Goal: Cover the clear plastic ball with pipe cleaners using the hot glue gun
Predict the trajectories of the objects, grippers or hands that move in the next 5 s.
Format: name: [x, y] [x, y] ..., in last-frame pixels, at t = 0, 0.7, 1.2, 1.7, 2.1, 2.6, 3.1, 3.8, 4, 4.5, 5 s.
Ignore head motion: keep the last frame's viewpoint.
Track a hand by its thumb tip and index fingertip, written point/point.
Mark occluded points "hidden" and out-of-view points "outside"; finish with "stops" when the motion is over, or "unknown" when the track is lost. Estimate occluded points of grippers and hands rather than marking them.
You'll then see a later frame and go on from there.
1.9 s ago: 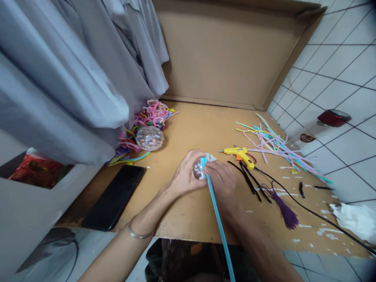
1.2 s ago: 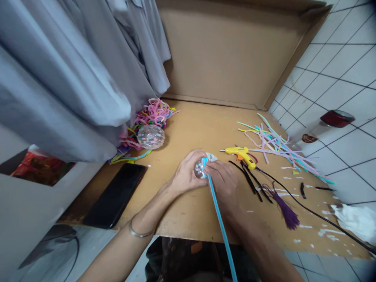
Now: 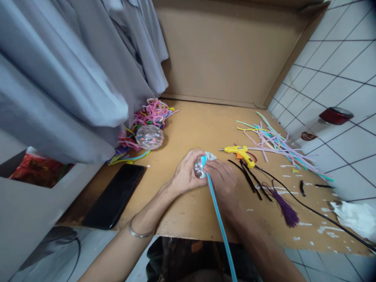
clear plastic ball: [203, 165] [204, 165] [206, 166] [206, 167] [206, 167] [208, 167] [210, 172] stops
blue pipe cleaner: [219, 217] [219, 217] [217, 217] [219, 218] [219, 218] [207, 218] [203, 216] stops
left hand: [209, 177]/[206, 156] [209, 177]/[209, 158] [208, 181]/[209, 158] [208, 178]/[207, 156] [208, 178]/[208, 158] [210, 183]/[208, 159] [210, 187]/[212, 165] stops
right hand: [209, 172]/[202, 169] [209, 172]/[202, 168] [209, 172]/[203, 170] [209, 172]/[204, 171] [209, 172]/[202, 171] [220, 163]/[213, 154] [223, 146]/[210, 155] [219, 154]/[208, 158] [220, 153]/[207, 156] [227, 150]/[213, 157] [221, 151]/[208, 158]

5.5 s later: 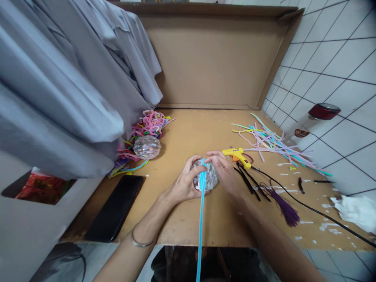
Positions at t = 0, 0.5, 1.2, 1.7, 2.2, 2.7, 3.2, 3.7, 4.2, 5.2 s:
left hand: [208, 191]/[207, 170] [208, 192]/[207, 171] [209, 191]/[208, 171] [209, 191]/[210, 173] [208, 191]/[212, 176] [209, 192]/[214, 179] [210, 191]/[210, 172] stops
right hand: [214, 157]/[204, 163] [212, 160]/[205, 166] [210, 163]/[202, 166] [208, 165]/[211, 165] [210, 169]/[214, 167] [211, 171]/[216, 165] [211, 164]/[210, 160] [209, 163]/[201, 164] [211, 164]/[202, 165] [208, 165]/[205, 164]

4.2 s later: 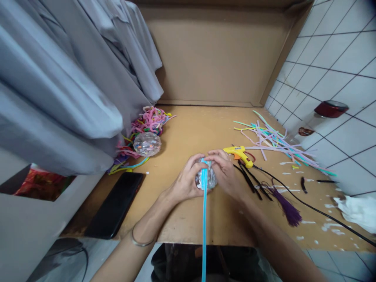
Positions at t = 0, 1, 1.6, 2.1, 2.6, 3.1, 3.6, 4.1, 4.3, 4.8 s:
clear plastic ball: [206, 175] [206, 175] [206, 174] [204, 172] [201, 171] [200, 170] [199, 170] [204, 172] stops
blue pipe cleaner: [204, 219] [205, 219] [205, 218] [204, 217] [226, 215] [263, 194] [251, 201] [218, 217] [213, 218] [218, 221]
left hand: [210, 189]/[208, 168] [210, 189]/[210, 168] [210, 189]/[209, 168] [209, 187]/[205, 163] [208, 184]/[204, 161] [206, 182]/[203, 159] [205, 183]/[203, 159] [209, 190]/[208, 167] [210, 191]/[211, 175] [211, 190]/[211, 170]
right hand: [212, 162]/[203, 163] [210, 163]/[206, 162] [210, 161]/[204, 162] [210, 161]/[203, 159] [205, 167]/[200, 165] [206, 165]/[200, 169] [203, 168]/[197, 171] [216, 155]/[208, 154] [216, 151]/[205, 159] [213, 156]/[205, 165]

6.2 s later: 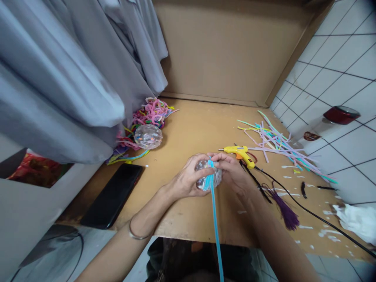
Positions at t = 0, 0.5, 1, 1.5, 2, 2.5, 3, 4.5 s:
clear plastic ball: [209, 174] [209, 175] [204, 168] [202, 168] [199, 163] [196, 162] [196, 163] [200, 167]
blue pipe cleaner: [215, 218] [216, 220] [220, 214] [247, 206] [244, 177] [201, 148] [165, 124] [173, 179]
yellow hot glue gun: [240, 152] [240, 152] [240, 152] [240, 152] [238, 155] [237, 151] [235, 141] [225, 145]
left hand: [210, 188]/[215, 172] [210, 189]/[217, 173] [209, 181]/[206, 158] [208, 179]/[206, 156] [204, 171]/[196, 151] [201, 166]/[192, 150] [202, 166]/[192, 150] [204, 176]/[199, 154]
right hand: [213, 166]/[214, 161] [212, 164]/[213, 162] [210, 160]/[206, 156] [206, 164]/[202, 161] [225, 151]/[225, 146] [237, 156]/[246, 154] [235, 149]/[243, 143] [227, 154]/[232, 147]

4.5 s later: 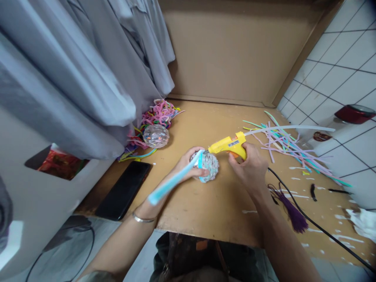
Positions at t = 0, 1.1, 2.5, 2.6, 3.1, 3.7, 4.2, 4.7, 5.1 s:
blue pipe cleaner: [179, 176] [179, 189] [173, 190] [179, 198] [175, 194] [183, 203] [179, 209] [174, 203] [169, 200]

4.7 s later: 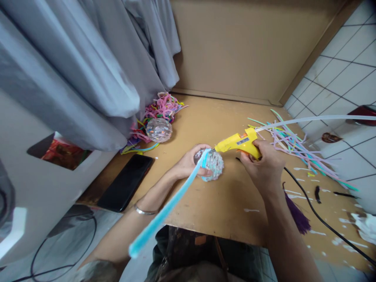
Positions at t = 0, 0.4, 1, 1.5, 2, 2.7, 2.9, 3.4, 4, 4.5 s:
blue pipe cleaner: [176, 198] [172, 195] [174, 196] [178, 194] [190, 169] [227, 186] [242, 200] [254, 200] [257, 205] [250, 204]
yellow hot glue gun: [240, 142] [239, 143] [239, 142] [240, 142] [243, 136] [232, 144] [226, 143] stops
right hand: [244, 152]/[246, 147] [244, 151]/[245, 146] [243, 150]/[245, 146] [242, 151]/[246, 147] [243, 144]/[248, 141] [231, 145]/[234, 135] [212, 157]/[209, 146] [218, 155]/[212, 153] [215, 158]/[209, 157] [215, 159]/[210, 157]

